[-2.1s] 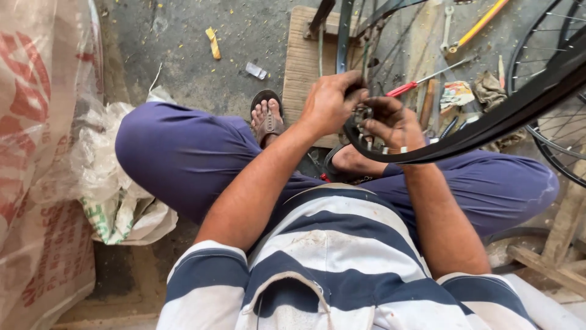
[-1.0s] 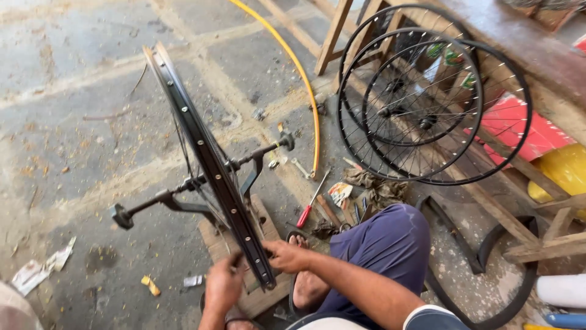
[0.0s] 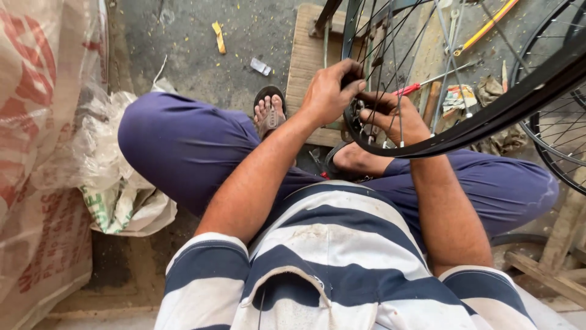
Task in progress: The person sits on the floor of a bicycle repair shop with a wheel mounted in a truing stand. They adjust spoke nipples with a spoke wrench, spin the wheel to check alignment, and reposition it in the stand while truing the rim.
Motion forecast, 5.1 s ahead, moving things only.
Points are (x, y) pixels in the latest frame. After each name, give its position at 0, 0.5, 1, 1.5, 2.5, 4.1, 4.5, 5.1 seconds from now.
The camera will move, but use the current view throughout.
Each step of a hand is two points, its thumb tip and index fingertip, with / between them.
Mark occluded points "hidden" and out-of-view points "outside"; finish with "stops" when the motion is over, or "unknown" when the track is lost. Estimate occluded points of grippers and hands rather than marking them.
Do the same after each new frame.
black spoked bicycle wheel: (444, 55) (441, 52) (422, 60) (414, 67) (406, 74) (406, 74) (397, 58) (350, 38)
round metal spoke wrench: (358, 108) (356, 110) (361, 112) (369, 110) (384, 107) hidden hidden hidden
left hand: (363, 82)/(360, 73) (358, 92)/(355, 85) (355, 114)/(343, 101) (436, 128)/(425, 103) (323, 155)/(319, 135) (315, 60)/(287, 48) outside (268, 115)/(273, 108)
right hand: (363, 116)/(360, 99) (359, 116)/(353, 103) (361, 104)/(356, 101) (358, 99)/(356, 91) (394, 101)/(392, 96) (349, 122)/(360, 80) (330, 130)/(351, 85) (328, 132)/(351, 90)

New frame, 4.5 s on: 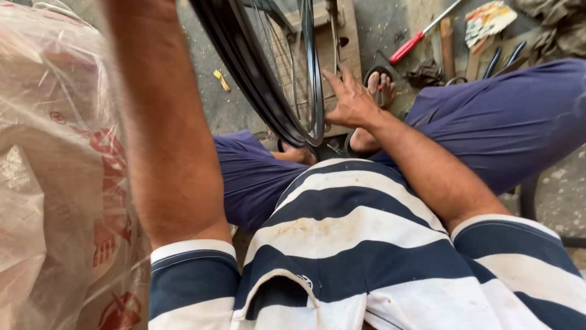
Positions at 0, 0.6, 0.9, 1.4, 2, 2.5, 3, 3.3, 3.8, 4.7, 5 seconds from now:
black spoked bicycle wheel: (270, 50) (243, 49) (243, 49) outside outside outside outside outside outside outside outside
left hand: (164, 4)/outside (251, 127)/(256, 119) (254, 119)/(255, 106) (289, 115)/(193, 62) (314, 56)/(251, 7) outside outside outside outside outside outside
right hand: (317, 118)/(324, 68) (315, 121)/(326, 72) (313, 124)/(325, 74) (325, 122)/(328, 67) outside outside outside outside outside outside outside

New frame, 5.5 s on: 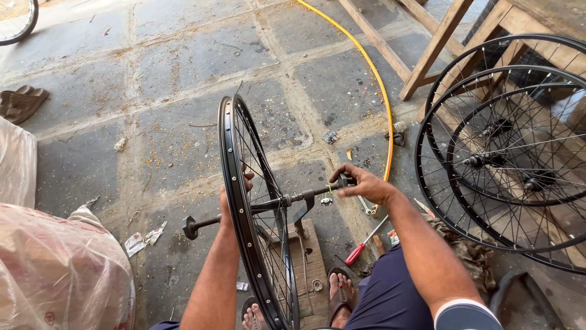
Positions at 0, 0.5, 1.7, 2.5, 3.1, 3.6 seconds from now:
black spoked bicycle wheel: (256, 207) (258, 206) (256, 215) (428, 131) outside outside
truing stand screw knob with green string: (342, 182) (342, 183) (342, 195) stops
left hand: (237, 170)/(245, 161) (239, 172)/(247, 171) (233, 183)/(245, 181) outside/(535, 307) (338, 292)/(341, 278) (301, 292)/(311, 284)
right hand: (337, 186)/(333, 178) (341, 180)/(336, 173) (352, 218)/(348, 204) (518, 274)/(541, 240) outside outside

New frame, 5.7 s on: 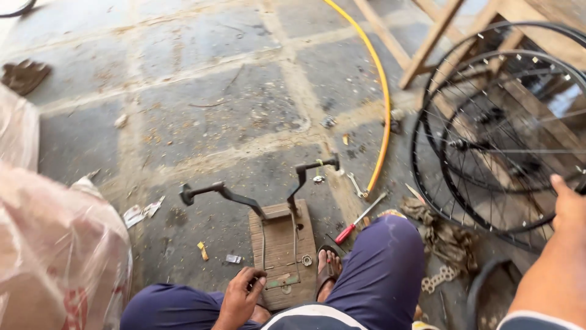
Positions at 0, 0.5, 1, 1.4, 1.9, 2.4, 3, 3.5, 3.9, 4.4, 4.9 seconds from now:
black spoked bicycle wheel: (490, 144) (468, 126) (458, 47) (236, 37) (351, 136) (311, 161) (312, 177) (321, 203) (310, 174) (292, 176) (256, 178)
left hand: (263, 279)/(263, 273) (270, 256)/(268, 252) (256, 152)/(255, 120) (118, 199)/(132, 194) outside/(308, 327) (252, 271)/(234, 255) (212, 243)/(204, 236) (213, 243)/(206, 238) (213, 241)/(206, 237) (217, 242)/(210, 237) (238, 174)/(233, 147)
right hand: (544, 166)/(568, 172) (521, 147)/(540, 145) outside (438, 115)/(470, 88) (364, 132)/(315, 122) (291, 169)/(279, 157) (289, 175)/(282, 166) (297, 173)/(288, 174) (287, 175)/(279, 168) (279, 174)/(278, 168) (265, 178)/(260, 178)

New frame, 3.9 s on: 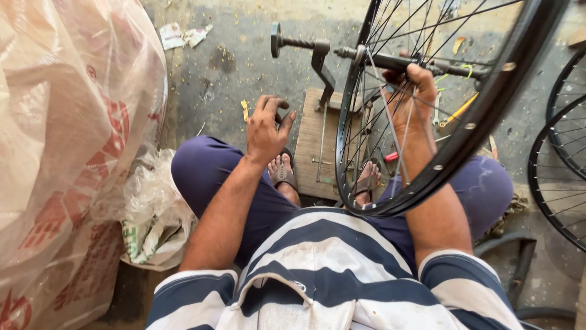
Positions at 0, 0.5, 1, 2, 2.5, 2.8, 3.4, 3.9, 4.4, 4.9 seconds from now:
black spoked bicycle wheel: (430, 78) (403, 69) (361, 53) (354, 53) (352, 58) (351, 60) (358, 53) (358, 52) (357, 58) (367, 63)
left hand: (294, 113)/(286, 104) (296, 115)/(289, 106) (352, 39)/outside (354, 57)/(359, 30) (353, 62)/(360, 37) (351, 60)/(357, 39) (357, 59)/(362, 32) (359, 54)/(362, 30) (351, 56)/(356, 32) (361, 63)/(364, 30)
right hand: (413, 68)/(402, 53) (402, 61)/(399, 52) (385, 60)/(375, 57) (479, 60)/(459, 77) (484, 82)/(486, 58) (483, 86)/(491, 62) (493, 71)/(497, 51) (486, 80)/(496, 50) (486, 79)/(490, 61) (488, 78)/(509, 59)

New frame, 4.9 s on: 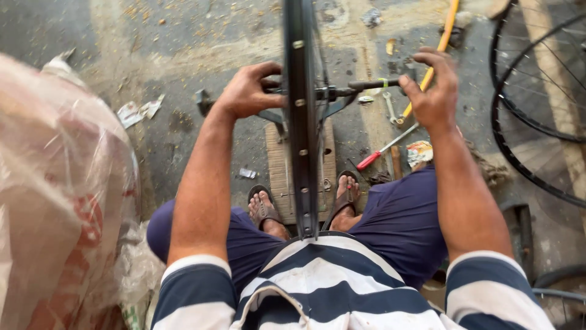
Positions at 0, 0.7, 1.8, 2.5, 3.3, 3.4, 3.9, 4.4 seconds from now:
black spoked bicycle wheel: (302, 96) (339, 89) (325, 96) (331, 93) (318, 91) (312, 89) (307, 89) (305, 89)
left hand: (291, 103)/(287, 72) (234, 62)/(233, 56) (182, 90)/(195, 92) (190, 92)/(199, 86) (260, 85)/(241, 44) (284, 86)/(280, 50) (294, 94)/(286, 73) (295, 94)/(287, 73)
right hand: (409, 82)/(419, 63) (322, 112)/(316, 109) (316, 114)/(316, 112) (320, 114)/(318, 114) (314, 108)/(310, 112) (314, 105)/(310, 112) (348, 107)/(357, 86) (411, 81)/(407, 67)

